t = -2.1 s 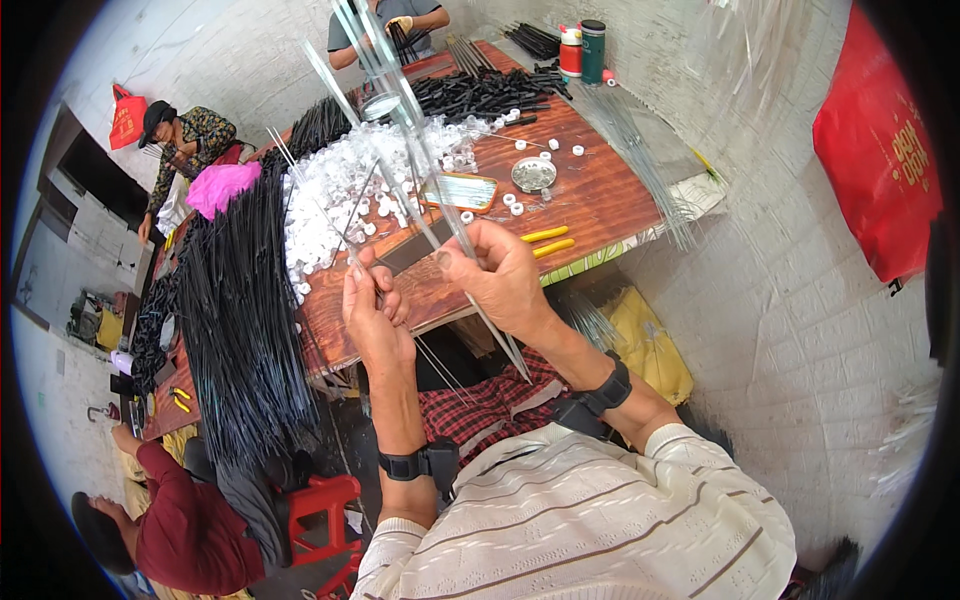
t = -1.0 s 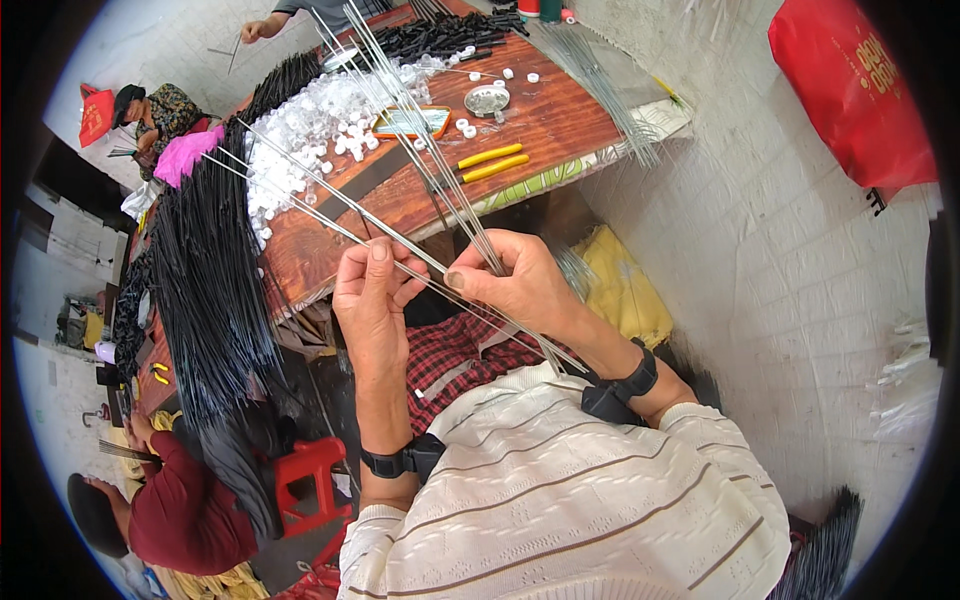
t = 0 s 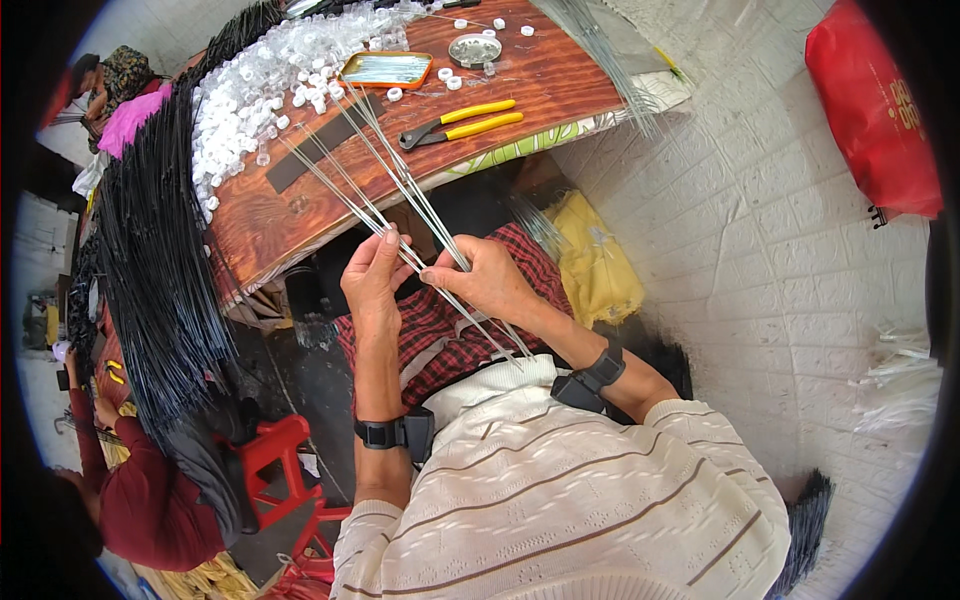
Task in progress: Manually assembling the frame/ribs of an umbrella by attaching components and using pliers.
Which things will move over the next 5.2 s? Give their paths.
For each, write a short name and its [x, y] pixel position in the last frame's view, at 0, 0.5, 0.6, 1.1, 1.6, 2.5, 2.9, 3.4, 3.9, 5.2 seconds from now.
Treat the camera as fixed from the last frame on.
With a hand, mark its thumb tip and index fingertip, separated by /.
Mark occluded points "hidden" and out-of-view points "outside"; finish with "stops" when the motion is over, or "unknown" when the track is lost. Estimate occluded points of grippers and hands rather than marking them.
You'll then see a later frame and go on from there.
bundle of metal umbrella ribs: [427, 232] [423, 228] [424, 230] [421, 225] [462, 191] [373, 229] [389, 250] [417, 219] [408, 222] [409, 255]
left hand: [389, 234]/[392, 229] [395, 239]/[397, 230] [395, 240]/[396, 231] [391, 243]/[392, 233] [390, 245]/[389, 236] [391, 243]/[391, 231] [386, 251]/[385, 239] [380, 249]/[379, 239] [394, 240]/[392, 232] [384, 257]/[391, 249]
right hand: [431, 274]/[445, 273] [429, 272]/[432, 271] [429, 274]/[433, 272] [425, 268]/[430, 267] [482, 250]/[468, 255] [544, 215]/[516, 234] [488, 255]/[496, 263] [436, 237]/[431, 255] [430, 243]/[433, 253] [425, 274]/[426, 277]

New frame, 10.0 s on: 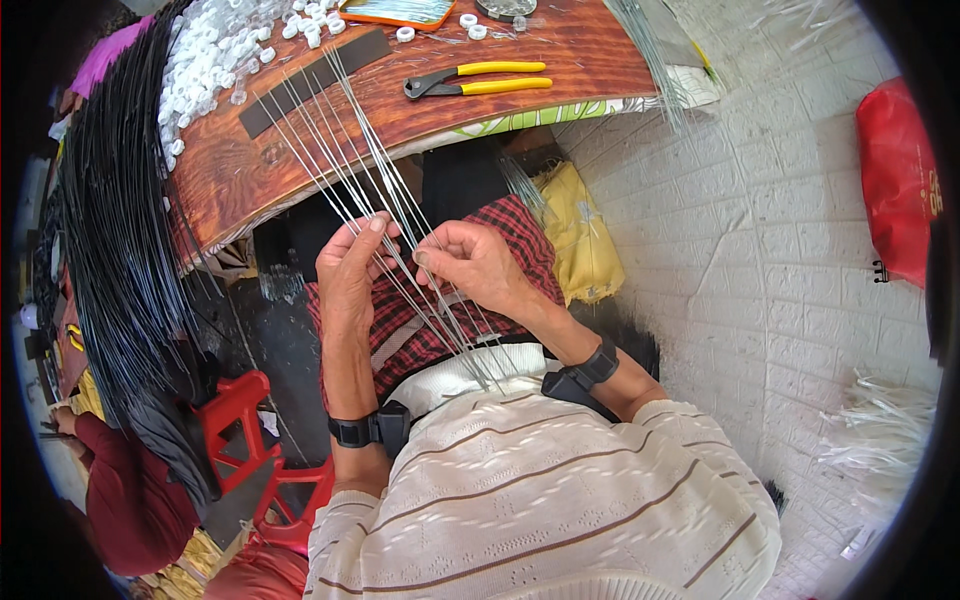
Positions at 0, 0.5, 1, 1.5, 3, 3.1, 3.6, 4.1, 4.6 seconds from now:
bundle of metal umbrella ribs: [401, 228] [392, 228] [389, 227] [364, 207] [377, 185] [375, 187] [379, 181] [409, 210] [402, 239]
left hand: [377, 220]/[385, 217] [382, 223]/[384, 219] [387, 222]/[387, 218] [352, 173]/[369, 170] [368, 170]/[403, 168] [369, 172]/[403, 170] [375, 163]/[404, 159] [389, 235]/[349, 174] [443, 253]/[450, 204]
right hand: [421, 257]/[420, 260] [415, 253]/[412, 257] [415, 255]/[413, 260] [384, 207]/[375, 224] [382, 213]/[367, 232] [382, 214]/[368, 233] [389, 211]/[376, 229] [436, 245]/[424, 263] [447, 286]/[431, 303]

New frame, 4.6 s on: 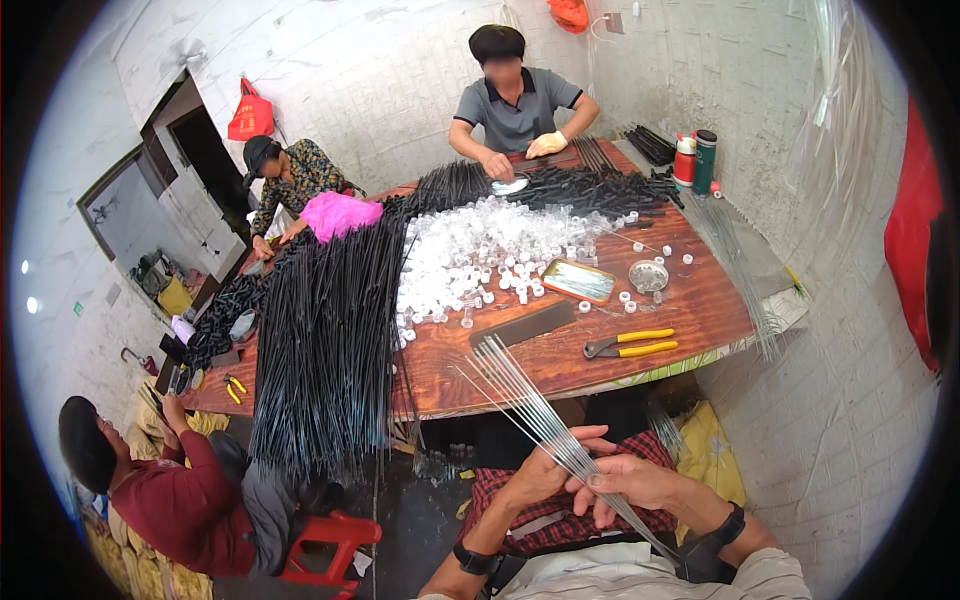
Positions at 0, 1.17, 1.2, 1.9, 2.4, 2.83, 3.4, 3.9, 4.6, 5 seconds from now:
bundle of metal umbrella ribs: [567, 447] [578, 444] [580, 443] [525, 410] [522, 385] [504, 396] [487, 380] [516, 381] [513, 390] [525, 384]
left hand: [592, 460]/[601, 430] [598, 471]/[616, 446] [597, 473]/[615, 448] [518, 352]/[539, 333] [526, 333]/[539, 313] [528, 330]/[539, 309] [517, 322]/[528, 297] [498, 358]/[535, 318] [548, 403]/[546, 349] [542, 402]/[546, 348]
right hand: [591, 479]/[576, 492] [591, 468]/[580, 483] [592, 469]/[582, 483] [547, 450]/[531, 467] [539, 409]/[526, 425] [534, 426]/[525, 445] [543, 427]/[536, 437] [542, 440]/[536, 451] [549, 431]/[549, 418] [561, 405]/[558, 386]

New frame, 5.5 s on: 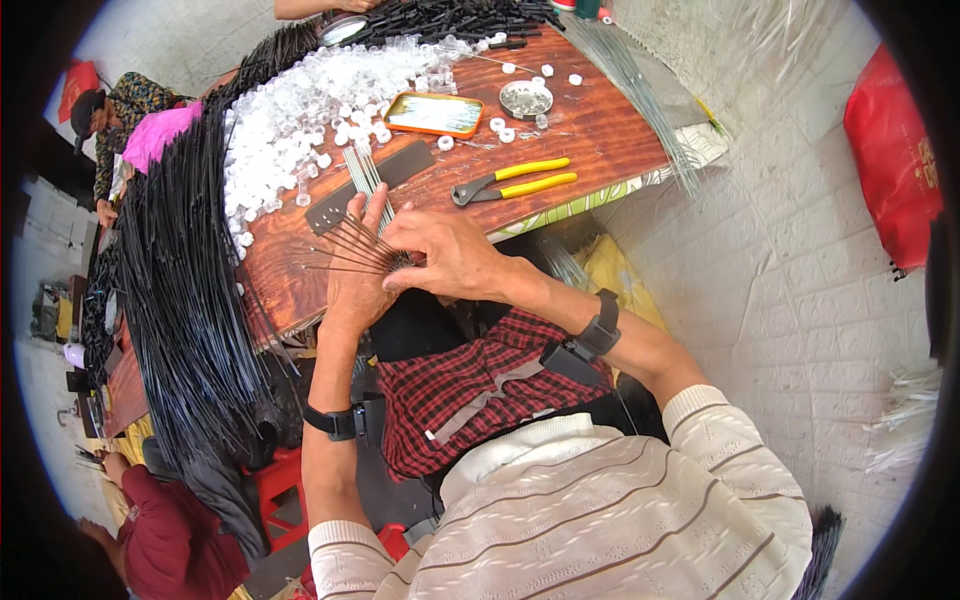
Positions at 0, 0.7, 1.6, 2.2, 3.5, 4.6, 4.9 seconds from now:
bundle of metal umbrella ribs: [384, 247] [381, 240] [377, 233] [377, 233] [380, 234] [382, 222] [380, 226]
left hand: [413, 261]/[405, 211] [387, 284]/[341, 198] [354, 241]/[353, 218] [355, 238]/[354, 219] [353, 236]/[351, 218] [373, 227]/[378, 210] [362, 227]/[364, 197]
right hand: [393, 284]/[389, 247] [389, 279]/[388, 254] [389, 269]/[388, 241] [388, 269]/[380, 244] [392, 255]/[392, 241] [381, 267]/[380, 253] [384, 264]/[377, 248]

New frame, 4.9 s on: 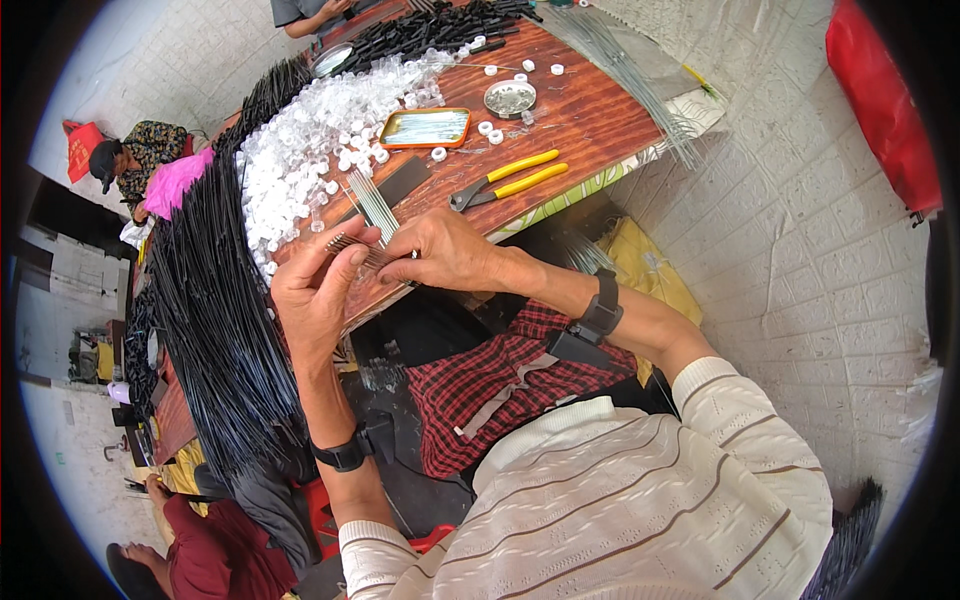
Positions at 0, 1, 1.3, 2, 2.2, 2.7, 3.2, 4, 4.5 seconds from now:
bundle of metal umbrella ribs: [381, 243] [382, 245] [389, 251] [388, 251] [392, 249] [363, 221] [370, 219] [388, 235] [381, 240]
left hand: [361, 247]/[360, 220] [347, 237]/[345, 217] [338, 229]/[333, 211] [356, 244]/[348, 219] [359, 243]/[354, 219] [361, 241]/[358, 226] [370, 238]/[368, 220] [371, 245]/[366, 224] [356, 227]/[354, 209]
right hand: [392, 277]/[385, 262] [403, 280]/[398, 264] [422, 280]/[415, 264] [423, 281]/[421, 269] [426, 279]/[422, 268] [393, 274]/[396, 257] [409, 277]/[393, 251] [429, 131]/[435, 127] [391, 155]/[376, 155]

